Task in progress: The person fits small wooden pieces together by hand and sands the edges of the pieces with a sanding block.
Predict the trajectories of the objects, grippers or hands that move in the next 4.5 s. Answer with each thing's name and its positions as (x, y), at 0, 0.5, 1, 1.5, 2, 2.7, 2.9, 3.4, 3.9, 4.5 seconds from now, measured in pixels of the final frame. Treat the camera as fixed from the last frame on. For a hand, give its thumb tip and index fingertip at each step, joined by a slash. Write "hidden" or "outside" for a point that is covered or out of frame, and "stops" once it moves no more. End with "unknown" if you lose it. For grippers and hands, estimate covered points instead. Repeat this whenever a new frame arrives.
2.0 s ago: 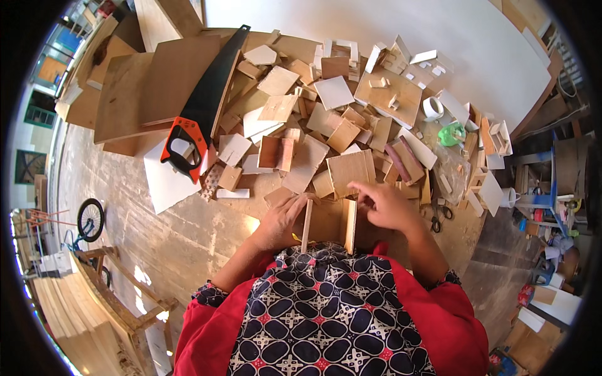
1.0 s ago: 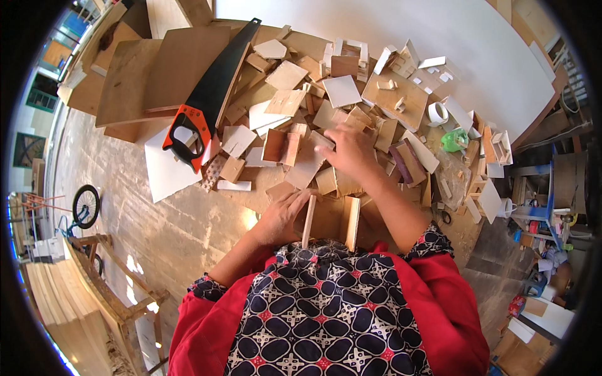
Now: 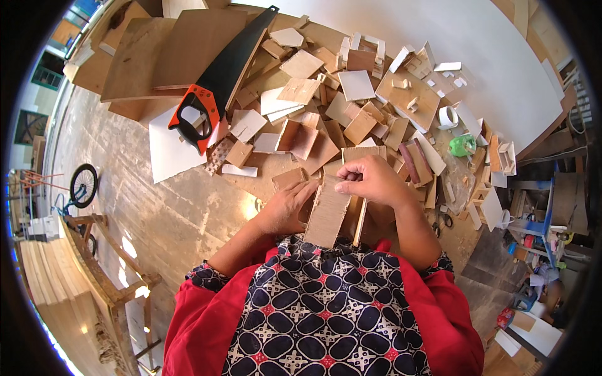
long rough-edged plywood piece: (328, 211) (329, 214) (329, 212) (329, 212) (329, 213) (328, 213) (327, 212) (363, 167) (373, 151) (373, 151)
white-faced square panel: (357, 85) (357, 85) (357, 85) (357, 85) (357, 85) (357, 85) (357, 85) (357, 85) (352, 86) (344, 191)
left hand: (309, 224)/(319, 181) (309, 226)/(319, 180) (310, 226)/(320, 181) (308, 226)/(320, 180) (305, 225)/(320, 174) (326, 210)/(325, 179) (326, 208)/(326, 179) (321, 199)/(322, 187) (311, 204)/(322, 188) (310, 188)/(325, 184)
right hand: (339, 189)/(343, 180) (341, 190)/(341, 178) (339, 190)/(340, 177) (341, 189)/(342, 177) (341, 188)/(341, 176) (337, 188)/(338, 176) (335, 188)/(334, 175) (368, 138)/(364, 138) (350, 90)/(369, 65) (364, 178)/(363, 169)

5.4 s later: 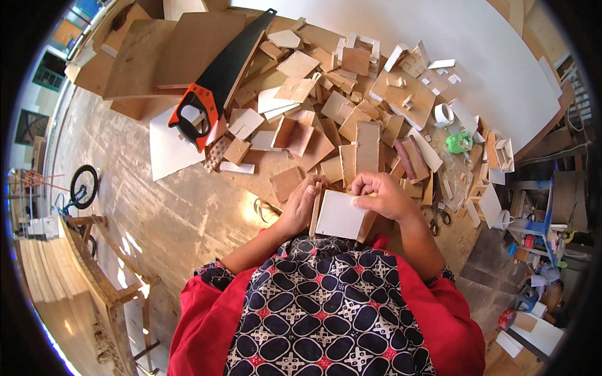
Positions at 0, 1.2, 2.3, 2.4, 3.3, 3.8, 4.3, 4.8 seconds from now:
white-faced square panel: (341, 215) (331, 219) (329, 217) (327, 217) (328, 216) (331, 216) (361, 137) (339, 81)
pinkish plywood panel: (315, 210) (316, 191) (311, 189) (310, 188) (311, 186) (315, 185) (313, 208) (316, 210)
light plywood panel: (367, 226) hidden hidden hidden (361, 196) (370, 181) (378, 165) (348, 215)
left hand: (311, 185)/(325, 185) (310, 185)/(324, 182) (316, 204)/(322, 182) (315, 204)/(321, 182) (316, 204)/(320, 181) (320, 202)/(322, 182) (322, 202)/(324, 185) (325, 207)/(326, 186)
right hand: (353, 203)/(355, 196) (344, 206)/(345, 201) (362, 215)/(338, 189) (363, 212)/(339, 185) (359, 202)/(350, 196) (336, 199)/(342, 202) (372, 115)/(376, 127) (338, 166)/(335, 182)

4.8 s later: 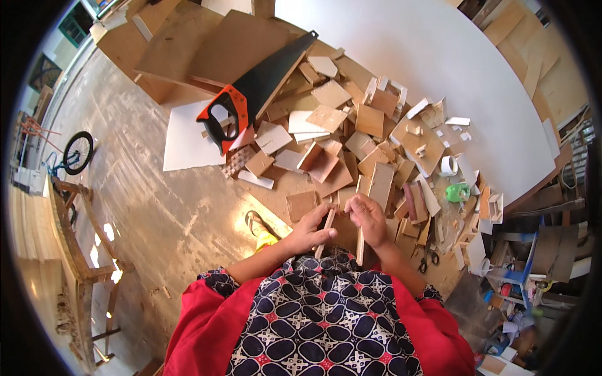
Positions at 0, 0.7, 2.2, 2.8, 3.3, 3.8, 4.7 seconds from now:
pinkish plywood panel: (325, 233) (324, 235) (325, 234) (326, 233) (323, 219) (321, 222) (323, 234)
light plywood panel: (360, 243) (364, 243) (376, 234) stops
golden-brown square plywood panel: (326, 118) (326, 118) (322, 107) (340, 135) (348, 232) (353, 221) (348, 230)
left hand: (336, 232)/(336, 213) (335, 232)/(336, 212) (335, 231)/(337, 214) (325, 214)/(337, 215) (320, 211)/(327, 206) (320, 202)/(325, 197) (324, 215)/(323, 208)
right hand: (355, 197)/(348, 211) (379, 214)/(372, 227) (335, 110)/(347, 88) (361, 143)/(360, 138) (362, 248)/(359, 234) (368, 238)/(367, 225) (361, 243)/(361, 232)

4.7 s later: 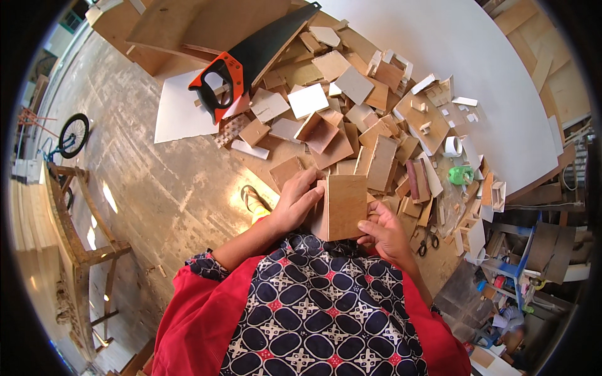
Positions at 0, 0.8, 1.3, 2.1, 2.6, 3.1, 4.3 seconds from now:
pinkish plywood panel: (320, 210) (310, 211) (299, 144) (287, 154) (304, 176) (319, 196) (320, 201)
golden-brown square plywood panel: (347, 207) (336, 204) (293, 191) (303, 199) (342, 197) (350, 204) (349, 207)
left hand: (321, 189)/(320, 182) (319, 198)/(321, 178) (290, 157)/(306, 168) (303, 164)/(321, 174) (322, 193)/(321, 165) (340, 214)/(327, 158) (339, 211)/(318, 163)
right hand: (360, 222)/(360, 210) (357, 219)/(353, 214) (356, 208)/(353, 201) (357, 195)/(359, 183) (356, 209)/(338, 191) (345, 215)/(340, 197) (348, 213)/(341, 194)

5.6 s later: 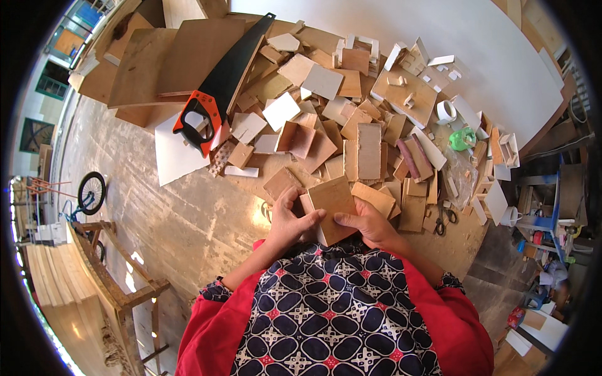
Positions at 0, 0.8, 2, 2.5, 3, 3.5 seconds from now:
pinkish plywood panel: (309, 211) (310, 210) (300, 193) (303, 200) (287, 172) (274, 100)
golden-brown square plywood panel: (333, 210) (334, 208) (327, 189) (330, 191) (382, 165) (391, 170)
left hand: (320, 212)/(307, 198) (320, 208)/(312, 193) (311, 190)/(305, 175) (310, 193)/(304, 181) (265, 165)/(271, 156) (260, 113)/(257, 99)
right hand: (336, 215)/(328, 199) (343, 201)/(331, 193) (328, 237)/(323, 195) (347, 199)/(338, 189) (395, 178)/(390, 174) (402, 185)/(405, 167)

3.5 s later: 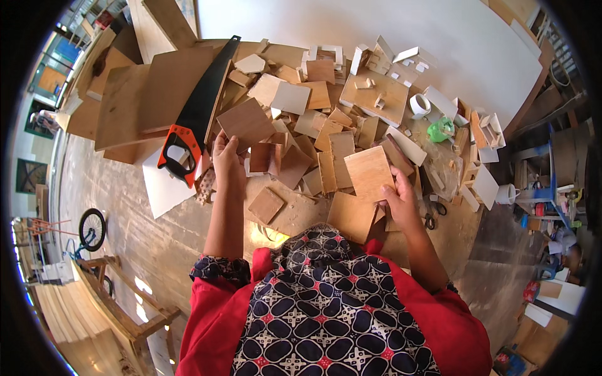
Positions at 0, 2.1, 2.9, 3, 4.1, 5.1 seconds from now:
long rough-edged plywood piece: (341, 155) hidden (354, 158) (363, 162) hidden hidden
light plywood panel: (352, 217) (262, 218) (275, 216) (280, 207) (316, 196) (330, 182)
golden-brown square plywood panel: (371, 174) (355, 155) (313, 125) stops
maroon sanding block: (397, 156) (397, 156) (397, 156) (397, 156) (388, 156) (297, 208)
left hand: (235, 138)/(231, 125) (237, 205)/(276, 195) (256, 203)/(292, 196) (268, 195)/(299, 188) (291, 170)/(325, 169) (296, 184)/(311, 190)
right hand: (383, 187)/(385, 168) (377, 152)/(373, 146) (351, 160)/(357, 137) (373, 164)/(363, 147) (383, 167)/(398, 141) (300, 224)/(291, 197)

